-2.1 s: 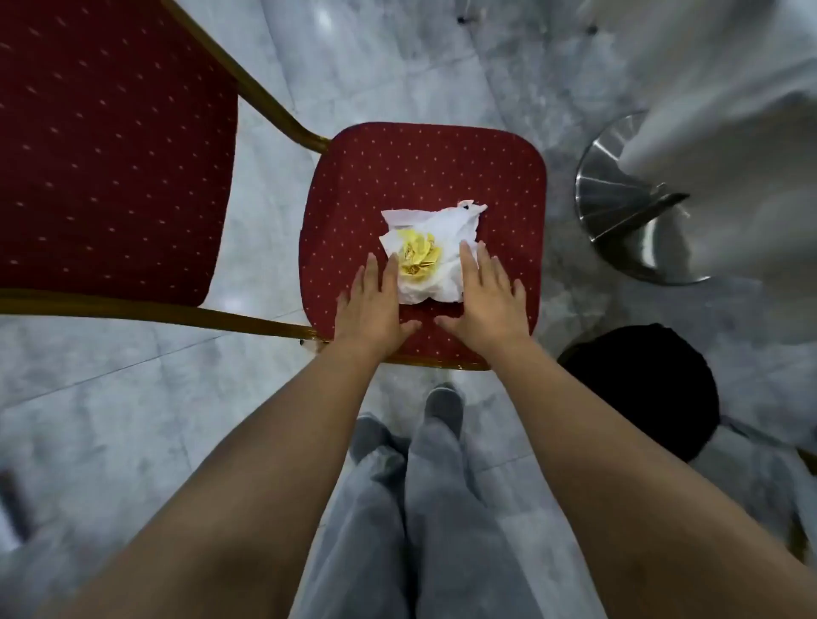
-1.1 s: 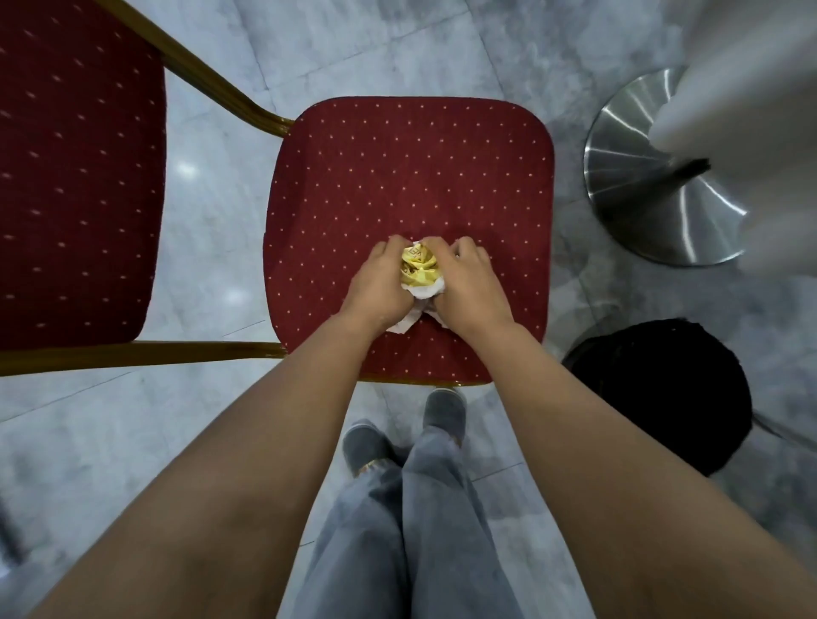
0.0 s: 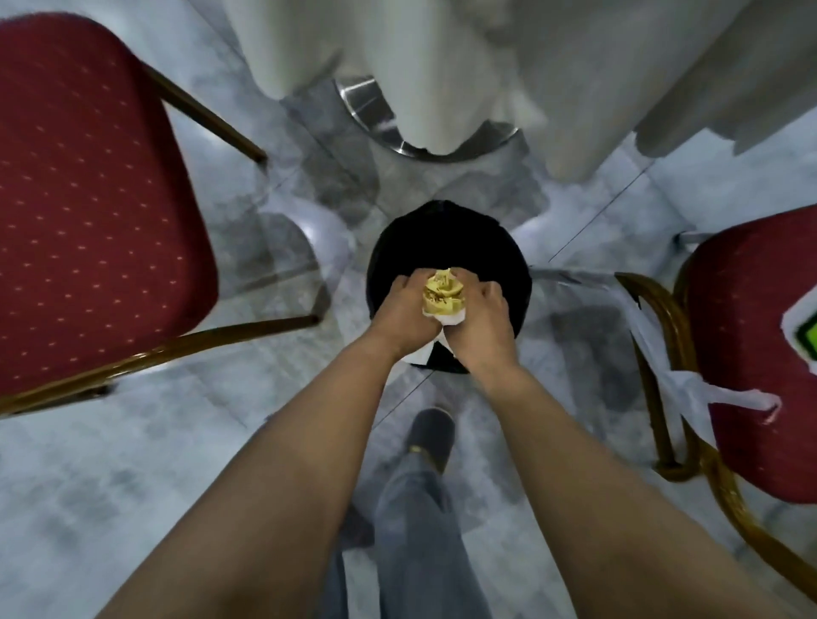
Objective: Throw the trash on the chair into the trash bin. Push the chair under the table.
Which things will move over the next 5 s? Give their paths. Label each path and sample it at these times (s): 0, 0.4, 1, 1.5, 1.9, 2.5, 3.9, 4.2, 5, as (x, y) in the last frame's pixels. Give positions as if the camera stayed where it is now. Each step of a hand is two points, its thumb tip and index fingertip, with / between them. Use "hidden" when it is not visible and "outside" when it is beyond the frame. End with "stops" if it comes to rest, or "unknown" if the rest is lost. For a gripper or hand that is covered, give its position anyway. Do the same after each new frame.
white tissue with crumpled yellow paper: (442, 297) (445, 301) (412, 296) (412, 296) (412, 296) (412, 296) hidden hidden hidden
tissue with green packet and yellow paper: (804, 329) (804, 329) (804, 329) (804, 329) (770, 328) (707, 324) (440, 300) (429, 299) (429, 299)
left hand: (441, 314)/(435, 270) (451, 322)/(437, 267) (629, 382)/(598, 315) outside/(794, 308) outside outside (451, 304)/(434, 262) (452, 297)/(429, 259) outside
right hand: (450, 314)/(457, 266) (471, 329)/(487, 280) (679, 393)/(720, 352) outside outside outside (468, 330)/(499, 269) (489, 323)/(521, 270) outside/(201, 403)

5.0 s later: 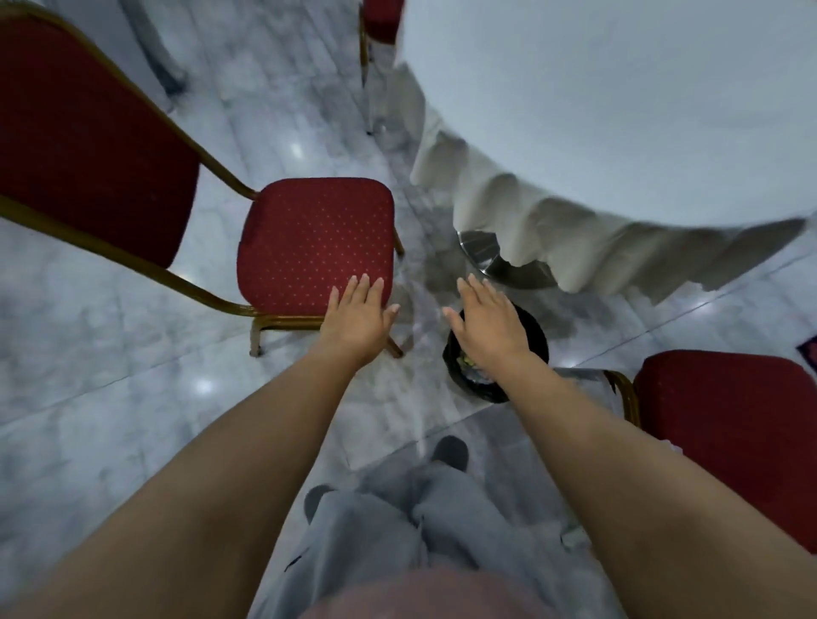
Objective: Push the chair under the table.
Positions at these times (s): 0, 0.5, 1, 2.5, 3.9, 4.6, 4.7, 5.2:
red chair with gold frame: (274, 236) (274, 236) (274, 236) outside (108, 118) (181, 108) (190, 100) (223, 78)
left hand: (384, 301)/(368, 275) (113, 291)/(105, 264) outside outside (71, 37)/(105, 34) (159, 12)/outside (170, 9)/outside outside
right hand: (443, 306)/(458, 277) (236, 331)/(260, 292) (55, 254)/(77, 215) outside (115, 138)/(142, 87) (185, 106)/(235, 70) (194, 102)/(245, 67) (230, 82)/(286, 54)

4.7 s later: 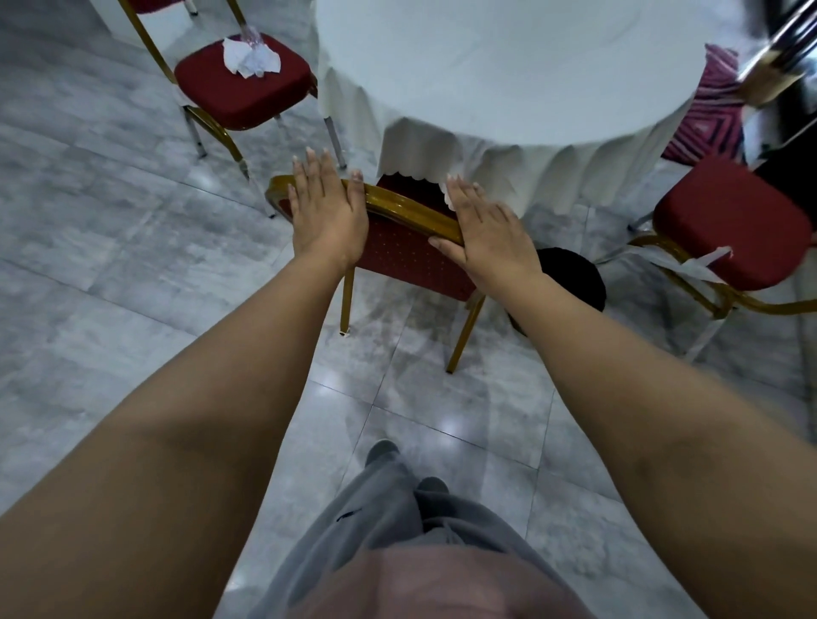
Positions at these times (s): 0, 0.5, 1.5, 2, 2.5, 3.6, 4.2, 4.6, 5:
red chair with gold frame: (403, 243) (408, 224) (482, 244) stops
red chair with gold frame and white plastic strip: (740, 230) (740, 230) (740, 230) (740, 230) (740, 230) (764, 241) (752, 241) (728, 225) (697, 203)
left hand: (352, 174)/(318, 153) (356, 136)/(324, 116) (564, 196)/(548, 157) outside outside outside outside outside outside
right hand: (431, 237)/(453, 179) (430, 202)/(460, 148) (610, 256)/(640, 231) outside outside outside outside outside outside

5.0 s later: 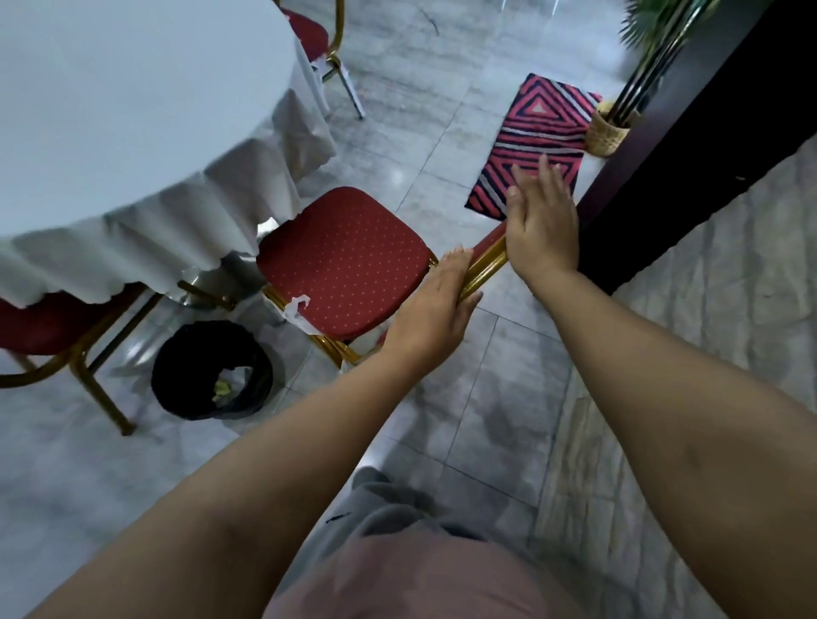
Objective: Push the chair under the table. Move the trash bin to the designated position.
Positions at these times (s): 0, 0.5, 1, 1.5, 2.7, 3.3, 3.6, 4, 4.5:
red chair with gold frame and white plastic strip: (389, 278) (385, 248) (378, 217) (370, 207) (365, 231) stops
left hand: (478, 289)/(466, 246) (428, 211)/(406, 192) (408, 167)/(379, 155) (394, 144)/(365, 134) (242, 286)/(211, 283) (100, 380)/(85, 387) (92, 366)/(86, 373) (132, 371)/(121, 378) (160, 371)/(155, 384)
right hand: (516, 188)/(517, 169) (460, 144)/(453, 127) (432, 105)/(424, 89) (412, 84)/(404, 71) (278, 240)/(277, 216) (197, 349)/(204, 323) (179, 349)/(194, 327) (209, 359)/(229, 342) (238, 356)/(256, 345)

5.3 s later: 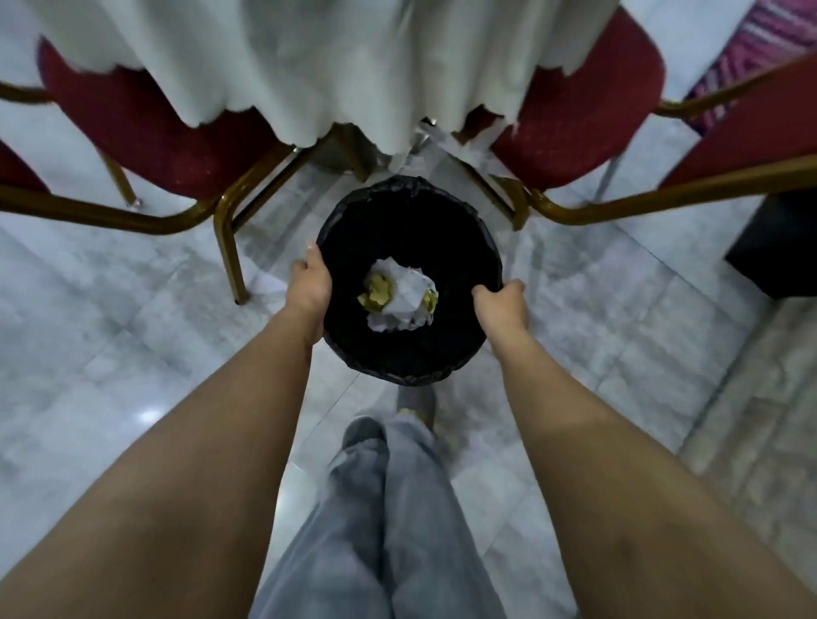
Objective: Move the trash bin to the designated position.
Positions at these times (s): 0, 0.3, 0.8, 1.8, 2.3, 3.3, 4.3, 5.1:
black lined trash bin: (408, 279) (497, 350) (798, 441) outside outside outside outside outside
left hand: (307, 242)/(316, 261) (380, 228)/(381, 269) (800, 286)/(719, 324) outside outside outside outside outside
right hand: (488, 294)/(510, 293) (616, 377)/(637, 373) outside outside outside outside outside outside

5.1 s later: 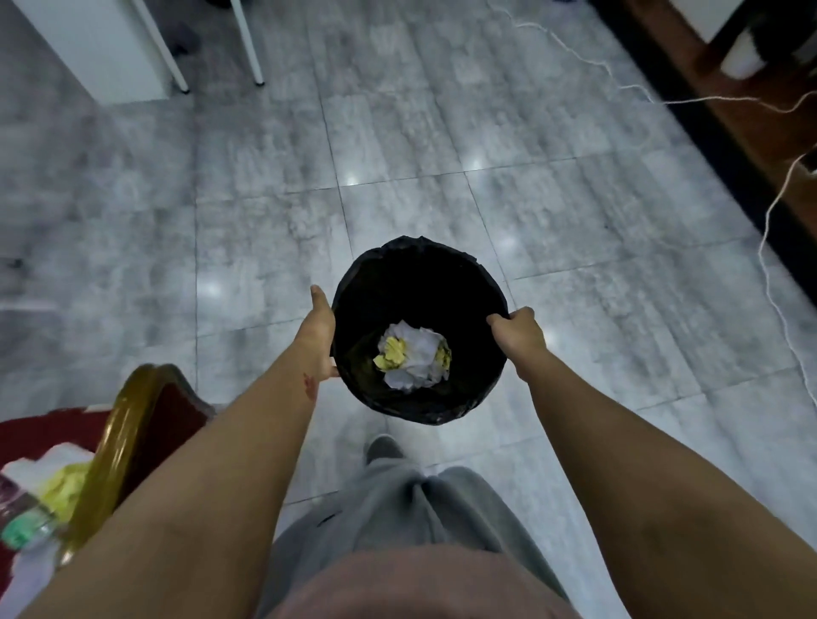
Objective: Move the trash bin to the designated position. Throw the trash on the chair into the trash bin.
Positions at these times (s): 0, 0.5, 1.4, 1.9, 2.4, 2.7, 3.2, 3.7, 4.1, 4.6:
black lined trash bin: (420, 329) (338, 186) (22, 161) outside outside outside outside outside outside outside
left hand: (317, 283)/(355, 315) (228, 151)/(272, 185) outside outside outside outside outside outside outside outside/(11, 450)
right hand: (493, 316)/(512, 318) (390, 158)/(406, 163) (56, 120)/(67, 109) outside outside outside outside outside outside outside

